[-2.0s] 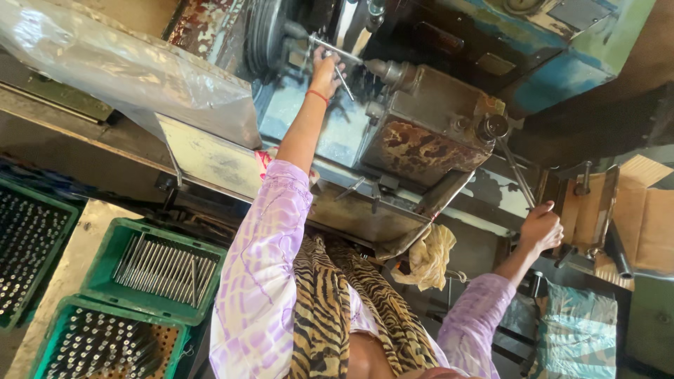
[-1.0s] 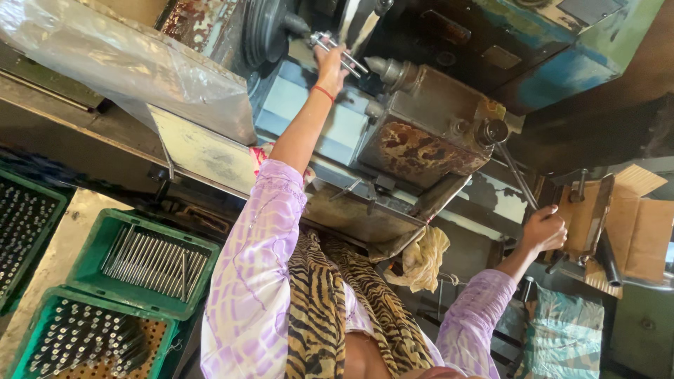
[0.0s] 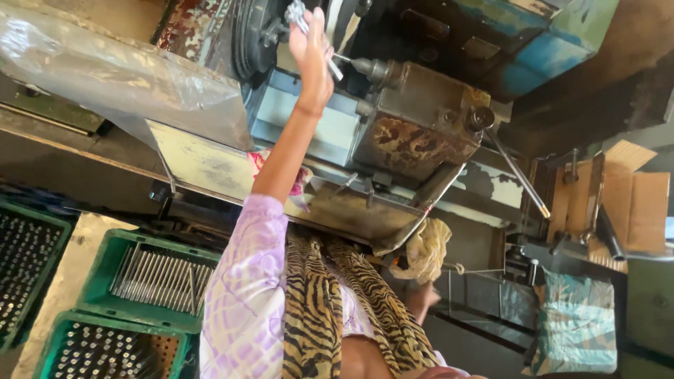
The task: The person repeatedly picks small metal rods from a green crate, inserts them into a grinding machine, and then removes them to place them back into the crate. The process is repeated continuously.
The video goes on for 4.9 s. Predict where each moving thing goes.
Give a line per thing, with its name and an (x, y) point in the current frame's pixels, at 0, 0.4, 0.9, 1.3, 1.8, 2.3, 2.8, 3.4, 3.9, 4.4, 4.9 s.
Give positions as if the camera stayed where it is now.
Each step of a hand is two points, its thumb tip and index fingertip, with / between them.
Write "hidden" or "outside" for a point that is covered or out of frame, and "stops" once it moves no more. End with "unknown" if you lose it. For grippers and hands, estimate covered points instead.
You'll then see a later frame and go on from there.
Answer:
ring-headed metal drive clamp: (296, 14) (251, 147) (189, 235) (165, 272) (156, 303) (171, 271) (248, 299) (240, 310) (203, 314) (230, 334) (216, 327)
small steel rod: (320, 48) (251, 147) (194, 229) (171, 261) (166, 289) (199, 280) (188, 294) (188, 294) (188, 294) hidden hidden
small steel rod: hidden hidden hidden hidden hidden hidden hidden hidden (194, 335) (200, 339) (207, 344)
left hand: (315, 15)/(313, 25) (271, 151)/(264, 159) (202, 228)/(196, 240) (170, 259)/(174, 277) (156, 287)/(161, 304) (201, 279)/(193, 276) (148, 344)/(146, 337) (120, 338)/(117, 342) (203, 327)/(196, 302) (228, 359)/(220, 348) (229, 328)/(226, 324)
right hand: (453, 258)/(445, 264) (409, 270)/(408, 273) (274, 243)/(269, 246) (197, 261)/(195, 262) (174, 288)/(174, 287) (193, 275)/(195, 270) (263, 301)/(268, 294) (254, 312)/(258, 305) (229, 316)/(225, 308) (254, 303)/(259, 321) (240, 331)/(248, 323)

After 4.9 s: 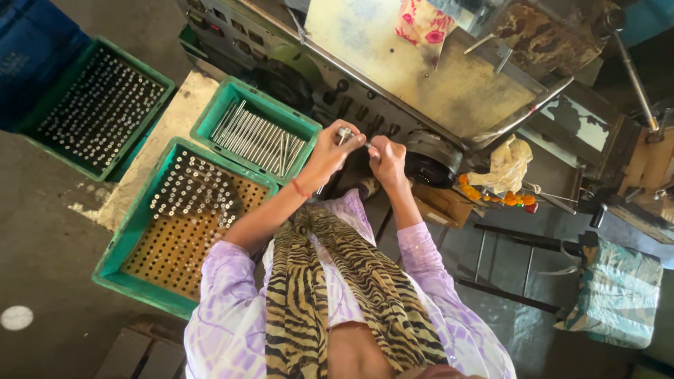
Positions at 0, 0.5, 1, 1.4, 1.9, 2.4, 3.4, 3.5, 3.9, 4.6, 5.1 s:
ring-headed metal drive clamp: (349, 137) (363, 145) (361, 137) (357, 140) (309, 138) (264, 150) hidden hidden hidden hidden hidden
small steel rod: hidden hidden hidden hidden hidden hidden (433, 42) (453, 24) outside outside outside
small steel rod: (336, 152) (355, 147) (344, 170) (339, 173) (310, 176) (275, 174) hidden hidden hidden hidden hidden
left hand: (362, 139)/(357, 137) (379, 148)/(371, 143) (375, 142)/(370, 141) (374, 142)/(366, 144) (305, 132)/(304, 143) (258, 140)/(262, 160) (472, 0)/(462, 8) outside outside outside outside
right hand: (368, 146)/(374, 143) (385, 160)/(385, 151) (377, 170)/(385, 180) (385, 162)/(374, 176) (374, 173)/(378, 185) (372, 167)/(379, 178) outside/(667, 97) outside (666, 86)/(651, 106) (669, 94)/(646, 117) (669, 94)/(644, 121)

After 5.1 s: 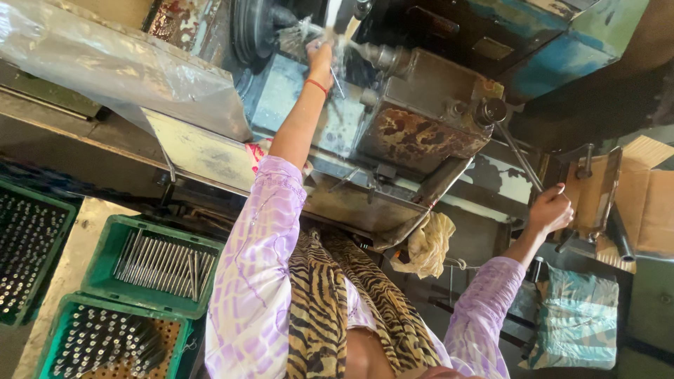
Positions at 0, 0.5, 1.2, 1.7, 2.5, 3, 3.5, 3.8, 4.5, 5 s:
long steel tailstock lever: (518, 156) (515, 159) (519, 155) (519, 156) (523, 163) (517, 176) (517, 176) (517, 176) (517, 176) hidden
ring-headed metal drive clamp: hidden hidden (324, 15) (300, 27) (298, 23) (298, 23) hidden hidden hidden hidden
ring-headed metal drive clamp: hidden (305, 27) (320, 18) (293, 31) (288, 31) (303, 71) (220, 196) (193, 223) (152, 261) (159, 295)
small steel rod: (335, 81) (327, 40) (342, 40) (319, 42) (316, 41) (305, 90) (215, 202) (184, 232) (159, 286) (142, 316)
small steel rod: hidden (338, 66) (353, 41) (330, 40) (328, 36) (329, 37) (329, 37) (329, 37) hidden hidden
small metal key wrench: (345, 179) (345, 179) (345, 179) (345, 179) (345, 179) (345, 179) (345, 179) (345, 179) (349, 220) (163, 321)
left hand: (334, 28)/(321, 27) (332, 26)/(320, 16) (351, 17)/(336, 8) (326, 21)/(305, 16) (320, 18)/(301, 14) (325, 84)/(319, 92) (234, 196)/(226, 198) (206, 219)/(199, 228) (142, 257)/(144, 243) (152, 284)/(146, 274)
right hand: (566, 176)/(549, 198) (559, 183)/(545, 199) (570, 178)/(556, 192) (571, 178)/(556, 193) (531, 201)/(561, 198) (410, 258)/(416, 258) (410, 196)/(417, 194) (370, 163)/(388, 175) (351, 188)/(349, 193) (187, 287)/(194, 285)

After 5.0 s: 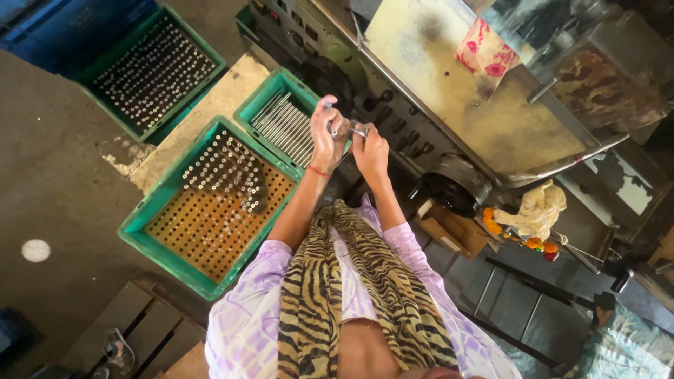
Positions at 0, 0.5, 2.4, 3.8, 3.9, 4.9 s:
ring-headed metal drive clamp: (333, 125) (323, 127) (328, 115) (381, 133) (390, 149) (394, 165)
small steel rod: (331, 126) (322, 127) (326, 114) (317, 147) (317, 147) hidden
small metal key wrench: (357, 132) (357, 134) (396, 118) (540, 89) stops
left hand: (334, 112)/(333, 101) (323, 110)/(322, 106) (345, 109)/(336, 123) (321, 157)/(320, 149) (305, 174)/(303, 174) (272, 166)/(267, 165)
right hand: (356, 129)/(358, 133) (370, 134)/(374, 133) (410, 117)/(403, 126) (400, 143)/(400, 139) (405, 158)/(406, 154) (405, 174)/(407, 169)

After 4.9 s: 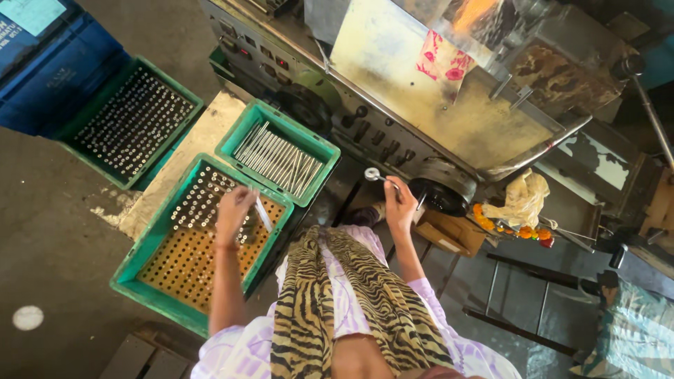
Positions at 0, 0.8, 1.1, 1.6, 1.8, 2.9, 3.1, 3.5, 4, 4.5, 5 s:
long steel tailstock lever: (653, 121) (653, 121) (653, 121) (653, 121) (653, 121) (653, 121) (653, 121) (639, 120) (640, 119) (644, 116) (646, 115)
ring-headed metal drive clamp: (376, 176) (382, 159) (381, 187) (382, 162) (384, 160) (519, 69) hidden hidden hidden outside outside
small steel rod: (262, 212) (370, 164) (365, 171) (357, 185) (380, 160) (470, 104) (496, 45) (485, 13) (490, 18) outside outside
left hand: (257, 194)/(253, 194) (388, 165)/(386, 149) (380, 199)/(386, 181) (391, 167)/(387, 166) (401, 164)/(395, 158) (525, 71)/(520, 72) (531, 1)/(522, 3) outside outside outside outside
right hand: (388, 183)/(389, 178) (399, 175)/(400, 168) (397, 179)/(391, 189) (399, 176)/(404, 172) (405, 173)/(408, 166) (539, 110)/(548, 103) (670, 107)/(673, 114) outside/(664, 161) outside/(668, 161) outside/(668, 160) outside/(665, 167)

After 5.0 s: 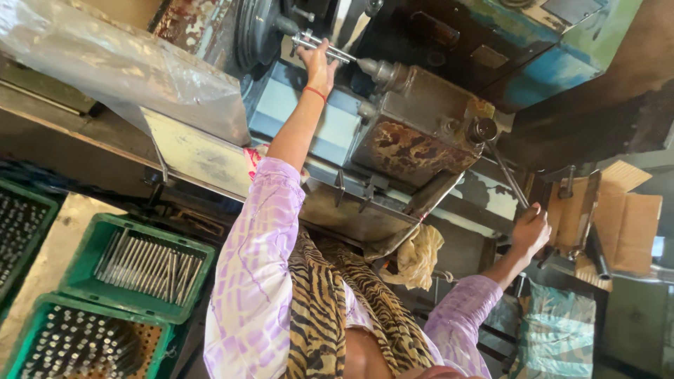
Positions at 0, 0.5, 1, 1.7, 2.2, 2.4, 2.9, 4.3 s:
long steel tailstock lever: (507, 175) (506, 190) stops
ring-headed metal drive clamp: (300, 41) (324, 25) (215, 177) (136, 280) (128, 314) (111, 317) (140, 271) (248, 287)
small steel rod: (323, 52) (325, 40) (212, 179) (132, 280) (116, 326) (104, 325) (170, 281) hidden
left hand: (327, 31)/(307, 25) (339, 30)/(336, 33) (237, 179)/(230, 186) (147, 264)/(150, 282) (125, 310)/(122, 323) (118, 304)/(116, 320) (171, 276)/(175, 275) (116, 374)/(115, 368)
right hand: (541, 209)/(535, 217) (489, 272)/(487, 272) (388, 272)/(387, 270) (166, 272)/(164, 283) (157, 289)/(159, 295) (142, 298)/(139, 296) (163, 278)/(165, 269) (264, 296)/(267, 287)

